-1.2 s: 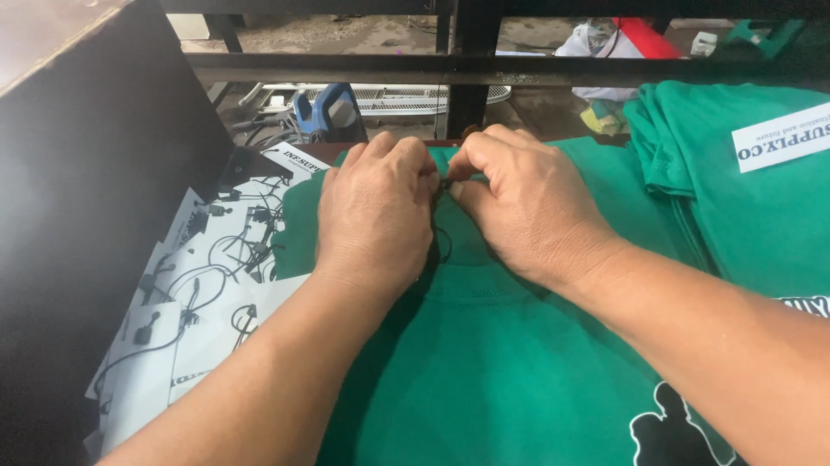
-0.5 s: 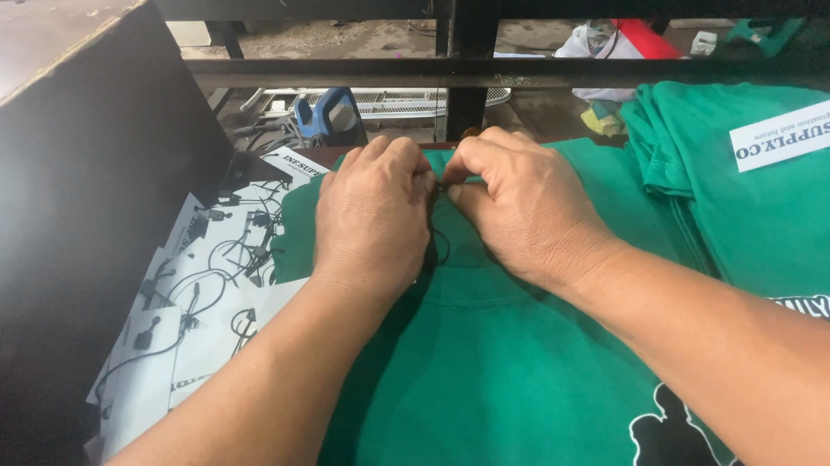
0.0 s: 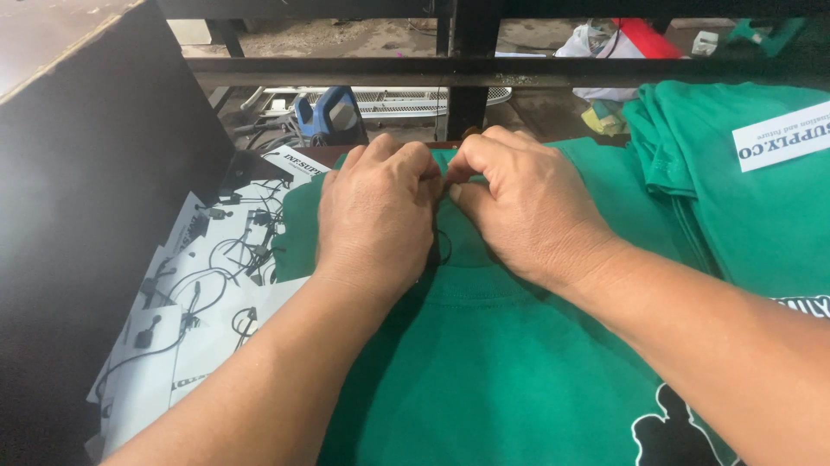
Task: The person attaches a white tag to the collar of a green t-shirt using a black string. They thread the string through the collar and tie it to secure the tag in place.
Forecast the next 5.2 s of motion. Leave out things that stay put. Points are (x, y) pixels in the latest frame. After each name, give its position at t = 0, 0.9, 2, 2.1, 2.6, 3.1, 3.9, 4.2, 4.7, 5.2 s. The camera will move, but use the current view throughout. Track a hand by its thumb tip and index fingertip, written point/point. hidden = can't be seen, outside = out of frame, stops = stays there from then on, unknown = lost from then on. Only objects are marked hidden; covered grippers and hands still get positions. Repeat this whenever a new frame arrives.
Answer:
white tag with black string: (440, 246) (440, 247) (441, 247) (442, 247) (442, 248) (413, 278) (420, 289) (407, 298) (378, 318) (407, 307)
right hand: (462, 192)/(457, 185) (461, 192)/(464, 187) (457, 191)/(457, 189) (458, 194)/(455, 191) (463, 191)/(465, 188) (462, 192)/(463, 187) (456, 204)/(460, 210) (401, 371)/(364, 344) (434, 271)/(424, 260) (462, 196)/(474, 193)

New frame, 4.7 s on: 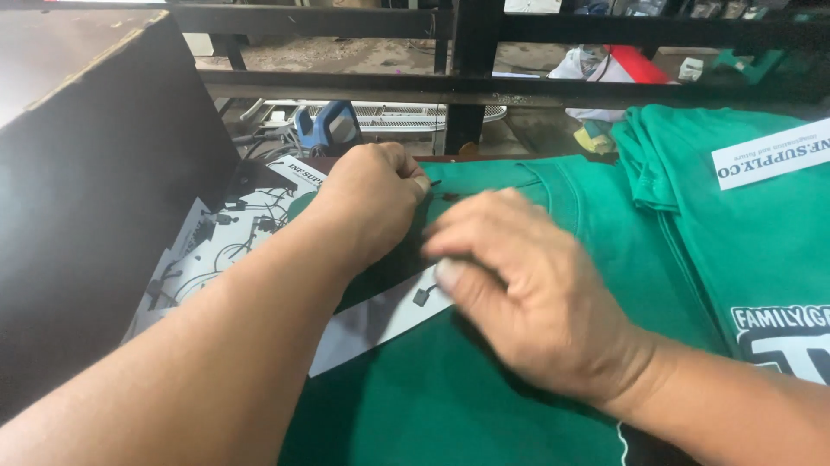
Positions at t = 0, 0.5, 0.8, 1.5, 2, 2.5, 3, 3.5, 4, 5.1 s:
white tag with black string: (385, 317) (409, 311) stops
left hand: (418, 182)/(418, 194) (419, 193)/(423, 198) (439, 186)/(436, 193) (424, 179)/(421, 188) (427, 179)/(424, 188) (428, 185)/(426, 193) (428, 186)/(424, 199) (435, 189)/(429, 199) stops
right hand: (443, 270)/(433, 261) (464, 206)/(476, 203) (464, 206)/(469, 204) (463, 199)/(466, 185) (469, 195)/(466, 190) (461, 201)/(460, 199) (463, 201)/(469, 200) stops

